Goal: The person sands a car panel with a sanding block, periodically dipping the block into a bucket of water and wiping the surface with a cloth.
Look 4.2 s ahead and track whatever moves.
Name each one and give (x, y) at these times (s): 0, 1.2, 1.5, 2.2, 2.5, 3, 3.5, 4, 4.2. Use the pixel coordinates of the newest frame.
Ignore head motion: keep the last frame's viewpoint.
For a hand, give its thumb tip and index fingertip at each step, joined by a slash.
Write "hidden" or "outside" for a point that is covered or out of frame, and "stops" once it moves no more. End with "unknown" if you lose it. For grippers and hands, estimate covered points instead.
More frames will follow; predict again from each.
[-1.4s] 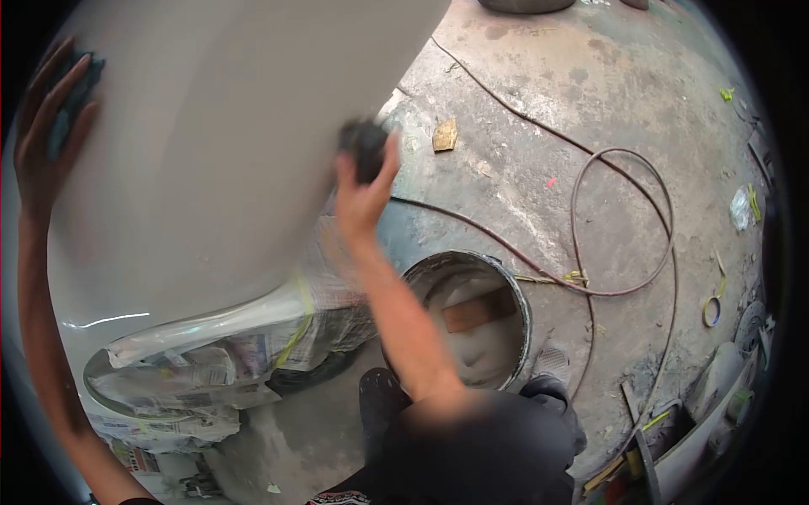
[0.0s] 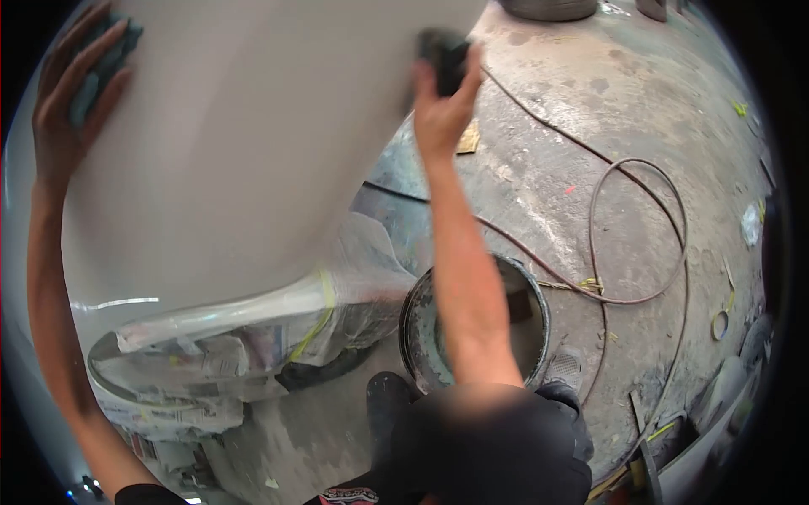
black sanding block: (444, 59) (326, 206) (411, 89) (420, 111) (375, 188) (347, 215) (344, 204) (346, 183) (369, 147)
blue cloth: (104, 66) (103, 64) (104, 65) (103, 65) (99, 74) (89, 94) hidden hidden hidden
left hand: (108, 65)/(119, 25) (108, 66)/(119, 27) (105, 68)/(119, 28) (106, 68)/(119, 28) (111, 70)/(117, 31) (136, 73)/(121, 33) (118, 71)/(118, 32) (117, 68)/(118, 30) (115, 75)/(115, 36)
right hand: (416, 64)/(476, 47) (319, 218)/(347, 190) (384, 98)/(446, 74) (393, 116)/(451, 103) (375, 166)/(411, 154) (325, 222)/(376, 200) (326, 216)/(362, 195) (332, 186)/(380, 159) (345, 161)/(405, 135)

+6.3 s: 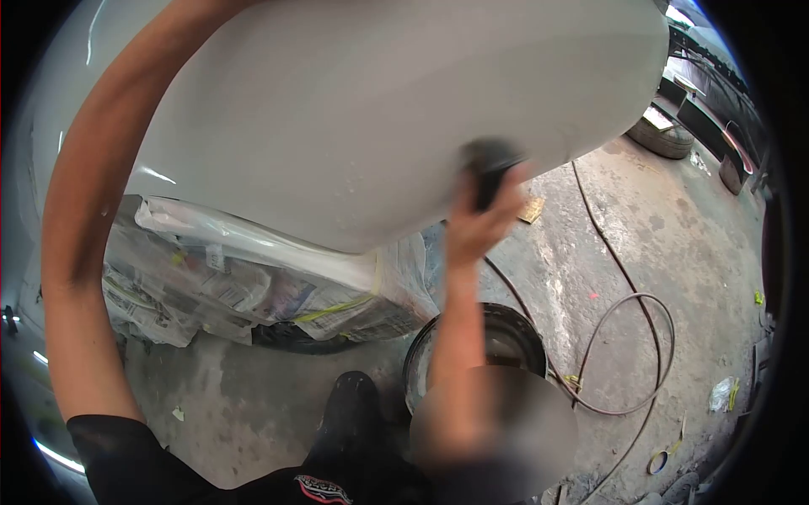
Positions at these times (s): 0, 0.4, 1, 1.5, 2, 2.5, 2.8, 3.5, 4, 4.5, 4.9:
black sanding block: hidden hidden (528, 243) (426, 198) (502, 176) (458, 203) (587, 159) (444, 186) (427, 168) (383, 164) (375, 186)
blue cloth: hidden hidden (421, 304) hidden hidden hidden (442, 346) hidden hidden hidden hidden

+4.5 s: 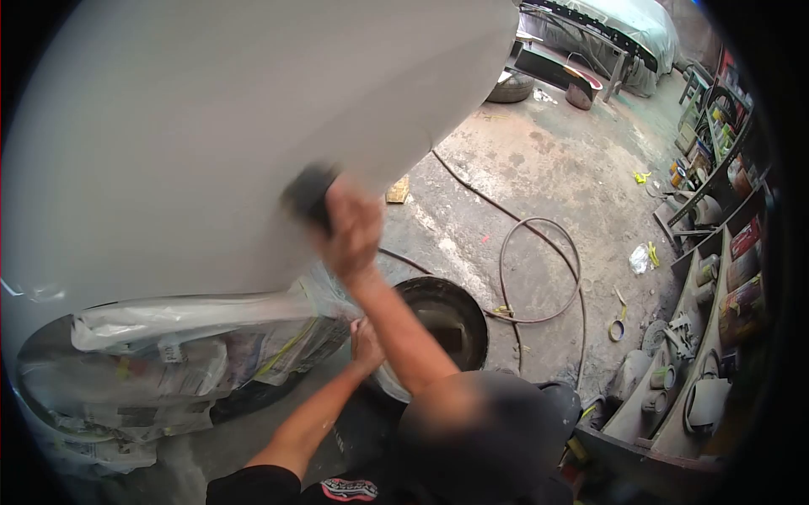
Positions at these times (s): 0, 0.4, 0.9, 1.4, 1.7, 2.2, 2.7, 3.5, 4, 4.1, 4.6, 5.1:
black sanding block: (312, 197) (303, 219) (311, 207) (365, 154) (311, 199) (353, 188) (399, 142) (458, 100) (418, 130) (365, 176) (325, 196) (314, 178)
right hand: (314, 203)/(348, 171) (307, 215)/(345, 189) (308, 212)/(345, 182) (341, 174)/(395, 144) (313, 191)/(362, 161) (336, 183)/(393, 154) (383, 139)/(443, 116) (444, 93)/(493, 89) (407, 126)/(462, 113) (358, 166)/(413, 140) (317, 198)/(359, 167) (310, 184)/(356, 143)

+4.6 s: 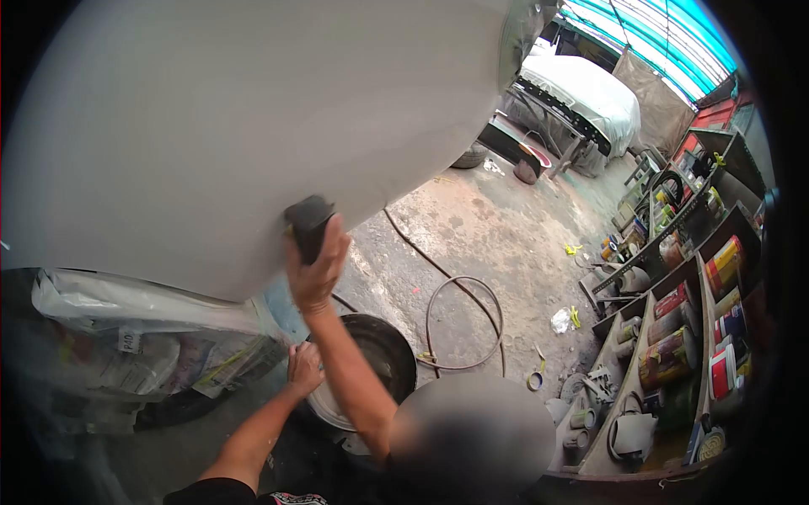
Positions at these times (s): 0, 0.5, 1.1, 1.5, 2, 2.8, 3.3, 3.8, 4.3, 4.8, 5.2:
black sanding block: (310, 225) (307, 207) (450, 132) (357, 166) (421, 142) (332, 188) (373, 155) (413, 137) (385, 140) (341, 169) (434, 139)
right hand: (299, 225)/(347, 208) (300, 212)/(351, 188) (408, 136)/(463, 132) (336, 183)/(387, 160) (393, 150)/(442, 139) (317, 194)/(372, 174) (340, 166)/(396, 151) (373, 141)/(433, 137) (334, 155)/(401, 142) (313, 175)/(380, 158) (399, 140)/(453, 142)

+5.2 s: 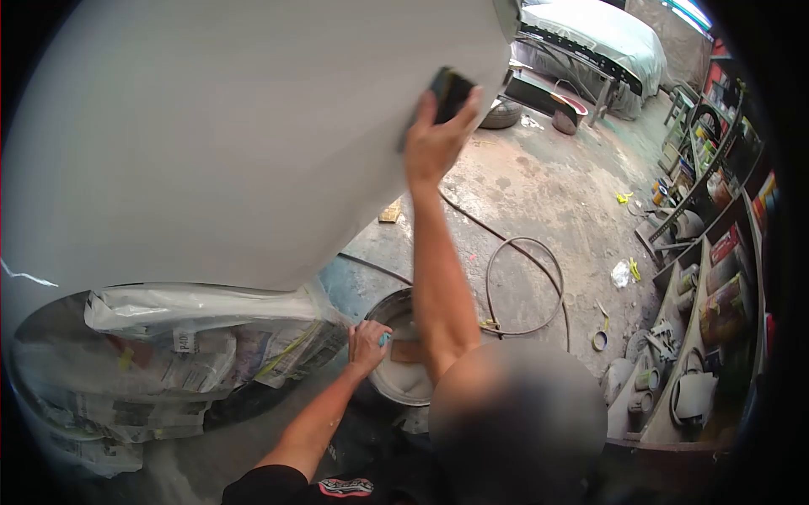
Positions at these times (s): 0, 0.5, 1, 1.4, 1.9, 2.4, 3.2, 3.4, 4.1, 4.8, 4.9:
black sanding block: (446, 97) (432, 136) (395, 167) (433, 115) (399, 129) (346, 187) (448, 130) (350, 220) (464, 134) (382, 183) (442, 129)
right hand: (411, 105)/(467, 97) (413, 137)/(461, 132) (386, 162)/(439, 148) (410, 119)/(464, 105) (385, 131)/(439, 109) (343, 180)/(392, 153) (420, 134)/(467, 128) (328, 232)/(370, 210) (450, 127)/(484, 127) (369, 184)/(418, 163) (420, 131)/(468, 120)

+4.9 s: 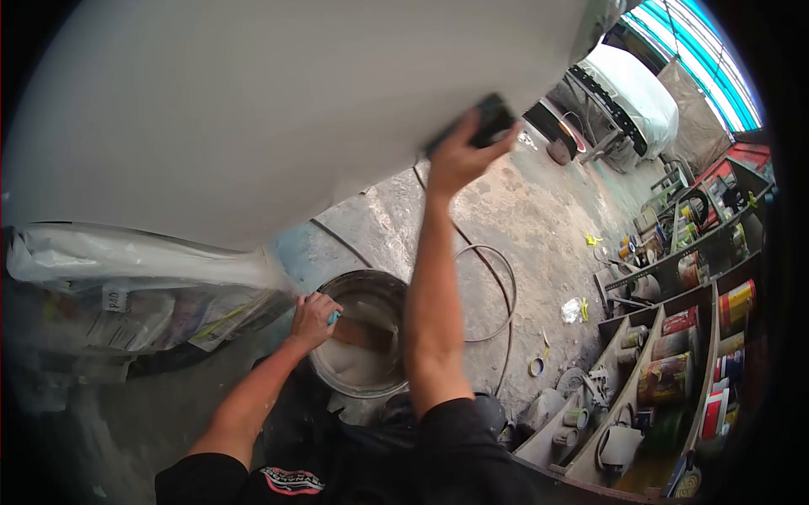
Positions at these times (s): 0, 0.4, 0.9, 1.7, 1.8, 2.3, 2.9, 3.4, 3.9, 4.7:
black sanding block: (480, 124) (371, 157) (462, 101) (407, 162) (480, 145) (462, 157) (407, 247) (394, 252) (401, 251) (408, 248)
blue cloth: (332, 317) (332, 318) (332, 318) (332, 319) (333, 317) (333, 318) (314, 309) (337, 320) (360, 330) (490, 121)
left hand: (335, 319)/(339, 312) (334, 317)/(338, 311) (335, 320)/(339, 311) (334, 320)/(339, 312) (335, 320)/(339, 313) (334, 320)/(341, 311) (334, 338)/(341, 324) (393, 259)/(363, 247) (357, 296)/(359, 281) (468, 133)/(492, 136)
right hand: (457, 117)/(509, 126) (355, 157)/(422, 147) (411, 102)/(485, 100) (396, 151)/(457, 155) (477, 135)/(494, 146) (472, 147)/(478, 154) (430, 241)/(414, 231) (423, 247)/(401, 235) (426, 247)/(403, 235) (433, 243)/(410, 234)

